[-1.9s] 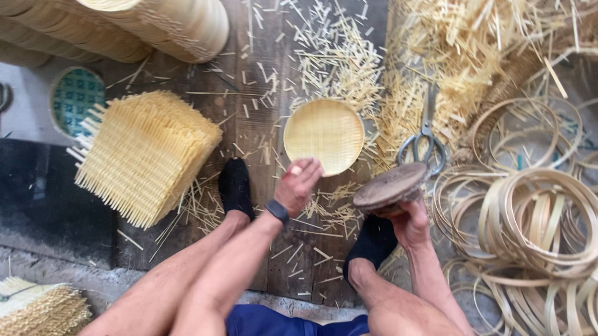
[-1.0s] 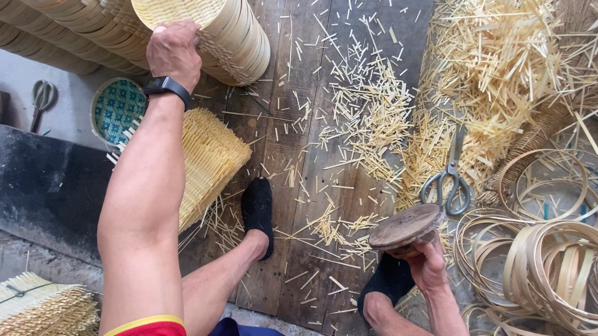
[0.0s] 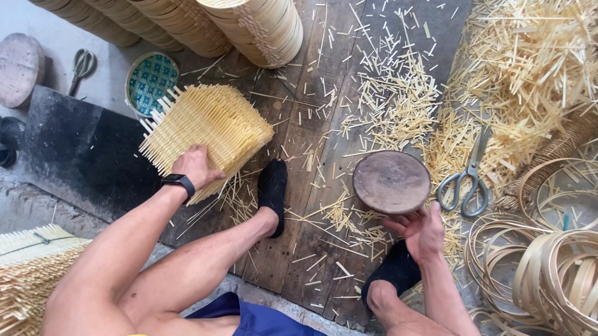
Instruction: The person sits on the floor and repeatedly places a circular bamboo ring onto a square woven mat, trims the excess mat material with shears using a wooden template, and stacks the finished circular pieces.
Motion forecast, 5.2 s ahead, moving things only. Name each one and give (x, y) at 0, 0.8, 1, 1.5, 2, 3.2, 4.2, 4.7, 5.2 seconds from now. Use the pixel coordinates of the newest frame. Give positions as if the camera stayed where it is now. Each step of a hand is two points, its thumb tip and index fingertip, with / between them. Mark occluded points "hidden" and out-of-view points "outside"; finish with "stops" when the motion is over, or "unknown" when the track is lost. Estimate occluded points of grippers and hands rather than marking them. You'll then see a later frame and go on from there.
round wooden template: (392, 182) (366, 179) (366, 179) hidden hidden hidden hidden hidden hidden
woven bamboo mat: (194, 135) (197, 134) (184, 119) (367, 190) (366, 181) (388, 192) stops
thin bamboo ring: hidden hidden hidden hidden hidden (475, 220) (401, 283) (410, 203) (391, 225)
left hand: (227, 176)/(200, 142) (169, 155)/(158, 156) (148, 132)/(140, 131) (332, 177)/(325, 173) (334, 175)/(321, 156) (461, 202)/(479, 185) (379, 169)/(373, 211) (356, 155)/(374, 167) (369, 166)/(363, 184)
right hand: (432, 204)/(406, 198) (389, 216)/(381, 214) (395, 217)/(386, 215) (401, 201)/(407, 194) (400, 194)/(409, 186) (501, 218)/(519, 198) (387, 217)/(394, 211) (494, 205)/(457, 198) (455, 203)/(452, 241)

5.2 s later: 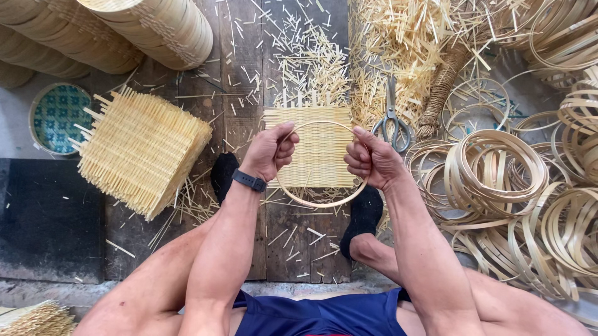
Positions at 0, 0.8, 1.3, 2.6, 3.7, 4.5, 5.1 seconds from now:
woven bamboo mat: (313, 147) (313, 147) (313, 147) (302, 139) (308, 132) (304, 134) (310, 131)
thin bamboo ring: (322, 164) (308, 147) (303, 148) (307, 150) (307, 147) (303, 147) (310, 146)
left hand: (288, 122)/(288, 139) (271, 126)/(274, 133) (269, 148)/(265, 140) (275, 136)/(269, 138) (304, 113)/(302, 116) (305, 112)/(302, 115) (301, 115)/(286, 103)
right hand: (362, 126)/(371, 156) (344, 140)/(345, 142) (335, 145)/(337, 139) (334, 142)/(339, 142) (322, 116)/(323, 131) (325, 115)/(326, 123) (302, 106)/(302, 112)

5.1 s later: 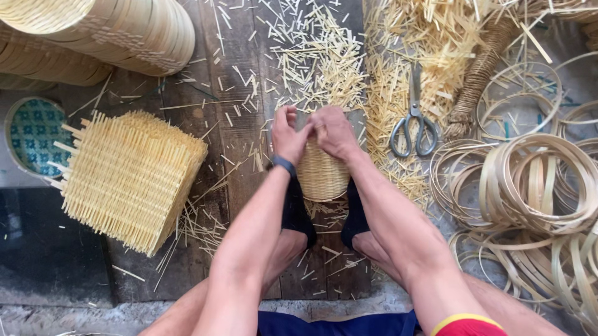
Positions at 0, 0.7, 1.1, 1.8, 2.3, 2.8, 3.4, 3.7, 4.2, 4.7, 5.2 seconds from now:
round wooden template: hidden hidden hidden (305, 167) (311, 161) (314, 159) (319, 162) (321, 162) (318, 164) (323, 166) (319, 169)
woven bamboo mat: (322, 166) (322, 162) (333, 147) (310, 143) (318, 135) (320, 132) (320, 164) (322, 165) (319, 164) (324, 166) (318, 169)
thin bamboo ring: (322, 163) (323, 162) (332, 145) (305, 169) (311, 163) (314, 161) (319, 163) (320, 164) (317, 164) (322, 166) (318, 169)
metal shears: (414, 113) (414, 113) (414, 113) (401, 130) (381, 188) (375, 160) (377, 156) (372, 153) stops
left hand: (311, 125)/(291, 112) (287, 135)/(279, 137) (322, 152)/(319, 137) (327, 181)/(296, 150) (327, 186)/(324, 150) (336, 179)/(311, 142) (326, 188)/(328, 148) (319, 188)/(333, 149) (329, 183)/(314, 148) (332, 190)/(324, 150) (338, 187)/(308, 149)
right hand: (310, 119)/(311, 124) (311, 108)/(315, 113) (462, 156)/(469, 156) (390, 155)/(395, 152) (359, 177)/(362, 185) (374, 175)/(393, 162) (386, 159)/(394, 156) (383, 160)/(392, 155) (384, 154)/(393, 153) (385, 156)/(393, 151) (381, 159)/(395, 148)

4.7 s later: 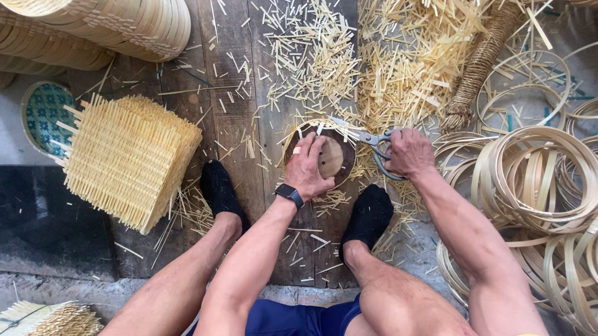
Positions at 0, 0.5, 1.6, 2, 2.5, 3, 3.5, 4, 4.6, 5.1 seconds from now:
round wooden template: (321, 155) (318, 158) (321, 159) (318, 160) (313, 159) (314, 161) (317, 162) (324, 171) (325, 167) (323, 161)
thin bamboo ring: (320, 155) (317, 158) (321, 159) (318, 160) (313, 159) (314, 161) (318, 162) (325, 168) (325, 167) (323, 162)
metal shears: (373, 141) (373, 141) (367, 137) (362, 137) (368, 140) (367, 141) (406, 117) (412, 113) stops
left hand: (330, 180)/(322, 139) (335, 177)/(306, 137) (328, 186)/(320, 140) (329, 185)/(318, 139) (320, 184)/(319, 140) (325, 184)/(321, 139) (319, 141)/(303, 119) (331, 135)/(328, 131) (296, 157)/(292, 154) (306, 182)/(309, 185)
right hand: (391, 148)/(400, 143) (385, 151)/(400, 139) (383, 147)/(396, 140) (384, 146)/(392, 138) (386, 147)/(397, 140) (382, 148)/(395, 137) (394, 140)/(418, 138) (349, 156)/(353, 153) (356, 164)/(360, 162) (351, 174)/(352, 177)

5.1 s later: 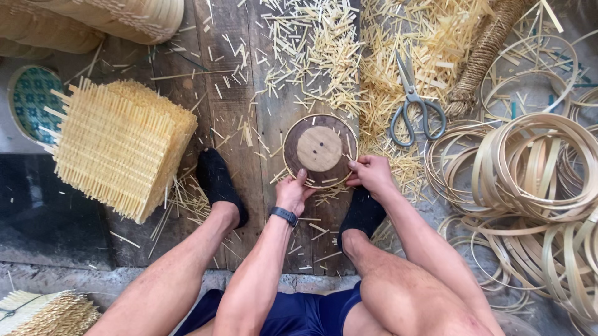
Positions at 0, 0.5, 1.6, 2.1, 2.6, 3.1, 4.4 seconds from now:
round wooden template: (320, 149) (331, 151) (370, 155) (328, 156) (343, 159) (315, 134) hidden
woven bamboo mat: hidden (322, 138) (290, 130) (193, 79) outside hidden hidden
thin bamboo ring: (320, 150) (324, 143) (289, 130) hidden hidden hidden hidden
woven bamboo mat: (114, 151) (114, 151) (114, 151) (114, 151) (114, 151) (103, 155) (304, 146)
left hand: (303, 170)/(307, 174) (306, 157)/(303, 139) (313, 162)/(315, 147) (76, 17)/outside outside (170, 184)/(118, 148) (293, 190)/(303, 179)
right hand: (349, 162)/(350, 165) (323, 161)/(351, 131) (390, 166)/(376, 150) (356, 157)/(344, 157) (372, 159)/(364, 159) (337, 164)/(333, 173) (341, 147)/(342, 136)

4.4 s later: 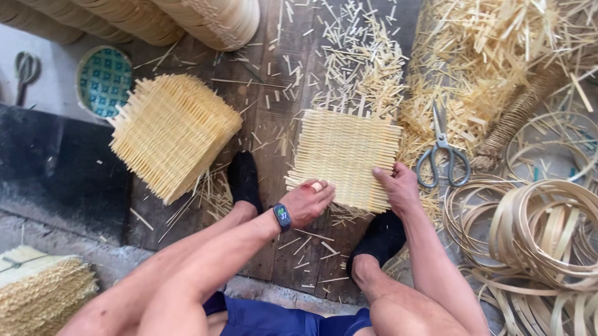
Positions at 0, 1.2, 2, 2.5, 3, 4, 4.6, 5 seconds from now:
woven bamboo mat: (344, 160) (360, 156) stops
thin bamboo ring: hidden outside (530, 241) (423, 224) hidden hidden hidden hidden
thin bamboo ring: hidden hidden hidden hidden hidden (428, 263) (393, 172) (375, 192)
left hand: (322, 198)/(335, 190) (312, 135)/(295, 117) (499, 226)/(521, 196) (406, 181)/(410, 173) (354, 161)/(352, 147) (394, 186)/(407, 182) (322, 138)/(334, 150) (356, 140)/(344, 156)
right hand: (374, 169)/(375, 160) (563, 235)/(570, 233) outside/(580, 231) (478, 207)/(462, 211) (581, 157)/(576, 154) (412, 231)/(418, 202) (490, 159)/(445, 164) (435, 163)/(424, 189)

